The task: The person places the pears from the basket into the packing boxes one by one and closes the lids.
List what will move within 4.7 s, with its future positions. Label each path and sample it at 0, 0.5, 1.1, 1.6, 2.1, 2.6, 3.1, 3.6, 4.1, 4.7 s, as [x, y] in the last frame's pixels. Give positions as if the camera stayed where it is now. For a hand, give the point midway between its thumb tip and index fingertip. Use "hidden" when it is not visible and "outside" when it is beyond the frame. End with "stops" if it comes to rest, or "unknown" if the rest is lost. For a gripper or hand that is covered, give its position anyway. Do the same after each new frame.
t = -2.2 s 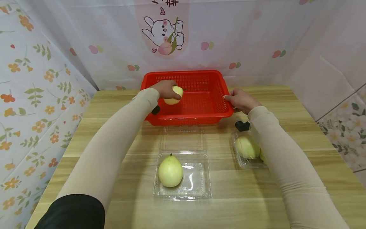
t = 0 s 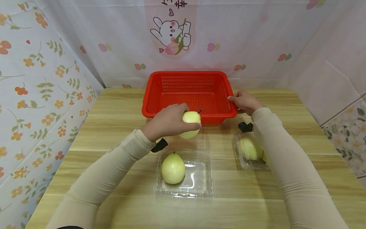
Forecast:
yellow pear: [190, 125] [193, 138] [196, 157] [197, 164] stops
left hand: [196, 123] [199, 137] [202, 155] [202, 162] [199, 162] [196, 160] [193, 153] [190, 148] [179, 142] [158, 137]
right hand: [232, 99] [231, 99] [231, 99] [232, 99] [232, 99] [232, 99] [232, 99] [232, 99] [231, 99] [239, 94]

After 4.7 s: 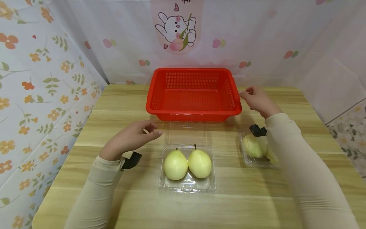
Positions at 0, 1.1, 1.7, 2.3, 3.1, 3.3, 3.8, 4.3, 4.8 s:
yellow pear: [200, 163] [200, 163] [200, 163] [200, 168] [200, 171] [200, 173] [200, 175] [200, 175] [200, 172]
clear plastic clamshell box: [188, 165] [188, 165] [187, 165] [187, 168] [187, 170] [187, 171] [187, 173] [187, 173] [187, 170]
yellow pear: [176, 165] [176, 165] [176, 165] [175, 169] [175, 172] [174, 173] [174, 176] [174, 176] [175, 172]
left hand: [162, 134] [164, 137] [165, 146] [165, 149] stops
right hand: [244, 92] [214, 136] [212, 142] [212, 144] [213, 149] [214, 150] [214, 153] [214, 153] [214, 149]

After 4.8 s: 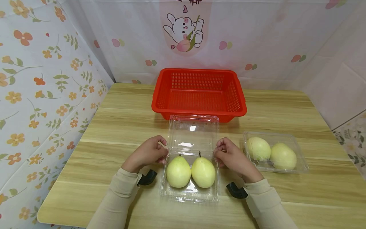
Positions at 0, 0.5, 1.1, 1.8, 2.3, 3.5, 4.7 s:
yellow pear: [204, 172] [203, 173] [204, 171] [203, 160] [204, 153] [204, 145] hidden
clear plastic clamshell box: [191, 170] [191, 171] [192, 168] [192, 159] [193, 155] [194, 147] hidden
yellow pear: [178, 172] [178, 173] [179, 171] [180, 159] [180, 154] [183, 145] hidden
left hand: [169, 150] [169, 151] [169, 149] [169, 138] [167, 131] [171, 138] unknown
right hand: [218, 150] [218, 152] [219, 150] [221, 141] [224, 133] [221, 139] unknown

